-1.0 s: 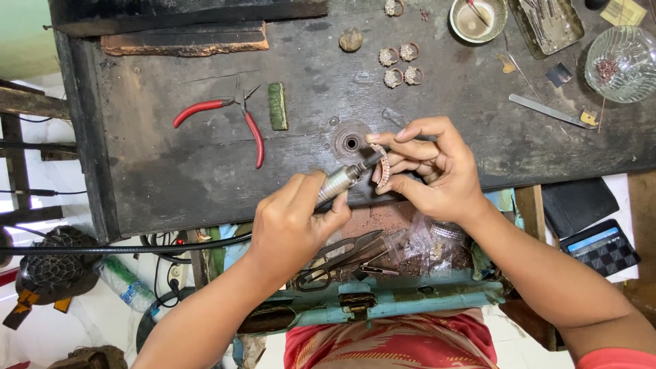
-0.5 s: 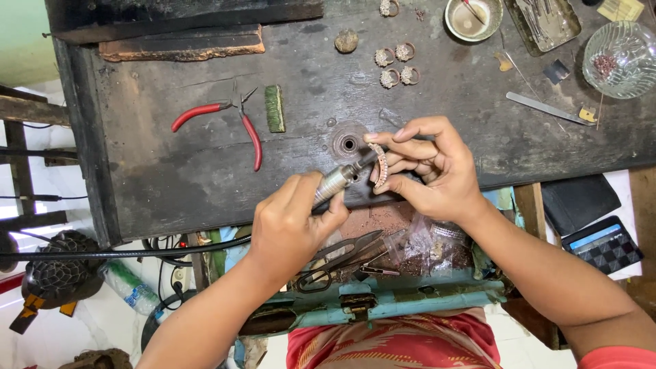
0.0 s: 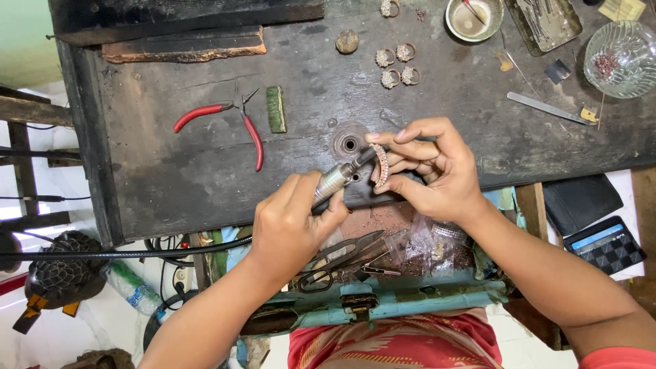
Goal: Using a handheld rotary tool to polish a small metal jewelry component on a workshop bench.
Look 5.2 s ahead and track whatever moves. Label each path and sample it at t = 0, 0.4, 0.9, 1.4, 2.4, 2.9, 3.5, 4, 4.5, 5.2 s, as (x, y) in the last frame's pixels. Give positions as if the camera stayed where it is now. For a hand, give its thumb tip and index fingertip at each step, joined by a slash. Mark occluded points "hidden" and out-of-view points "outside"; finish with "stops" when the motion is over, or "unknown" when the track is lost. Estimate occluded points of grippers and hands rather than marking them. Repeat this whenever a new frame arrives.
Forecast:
silver rotary tool handpiece: (331, 181) (327, 183) (331, 183) (331, 183) (333, 186) (319, 179) (334, 187) (328, 186) (337, 195) (334, 189)
left hand: (341, 192)/(323, 183) (335, 191)/(320, 185) (339, 191)/(323, 184) (338, 192)/(322, 186) (341, 194)/(324, 188) (326, 187)/(311, 182) (342, 194)/(323, 187) (335, 193)/(319, 186) (345, 200)/(328, 192) (342, 197)/(324, 188)
right hand: (381, 183)/(402, 138) (381, 184)/(401, 139) (381, 184)/(401, 139) (380, 184)/(402, 139) (377, 188)/(387, 162) (379, 187)/(391, 165) (380, 184)/(390, 163) (381, 183)/(388, 157) (378, 183)/(388, 146) (377, 182)/(383, 143)

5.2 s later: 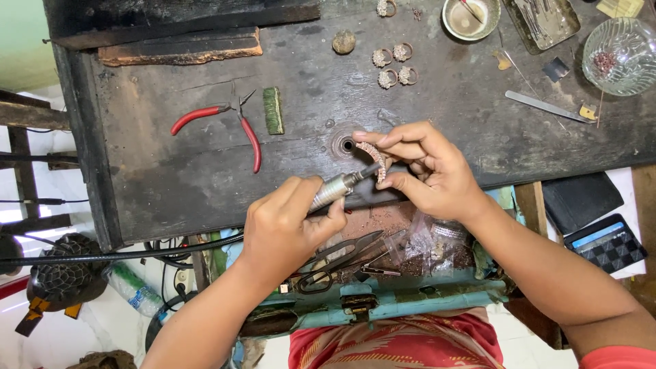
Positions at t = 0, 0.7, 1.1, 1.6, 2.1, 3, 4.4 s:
silver rotary tool handpiece: (331, 191) (305, 175) (305, 173) (318, 155) (329, 168) (314, 170) (331, 185)
curved studded metal jewelry piece: (378, 160) (380, 154) (380, 152) (377, 174) (369, 192) (377, 165) (372, 180)
left hand: (340, 198)/(321, 190) (316, 182)/(300, 177) (318, 178)/(304, 171) (323, 184)/(338, 178) (352, 201)/(352, 180) (322, 178)/(316, 141) (339, 194)/(323, 186)
right hand: (375, 183)/(380, 144) (373, 183)/(390, 133) (370, 176)/(382, 134) (363, 189)/(373, 161) (356, 208)/(366, 184) (372, 180)/(390, 138) (380, 163)/(387, 158)

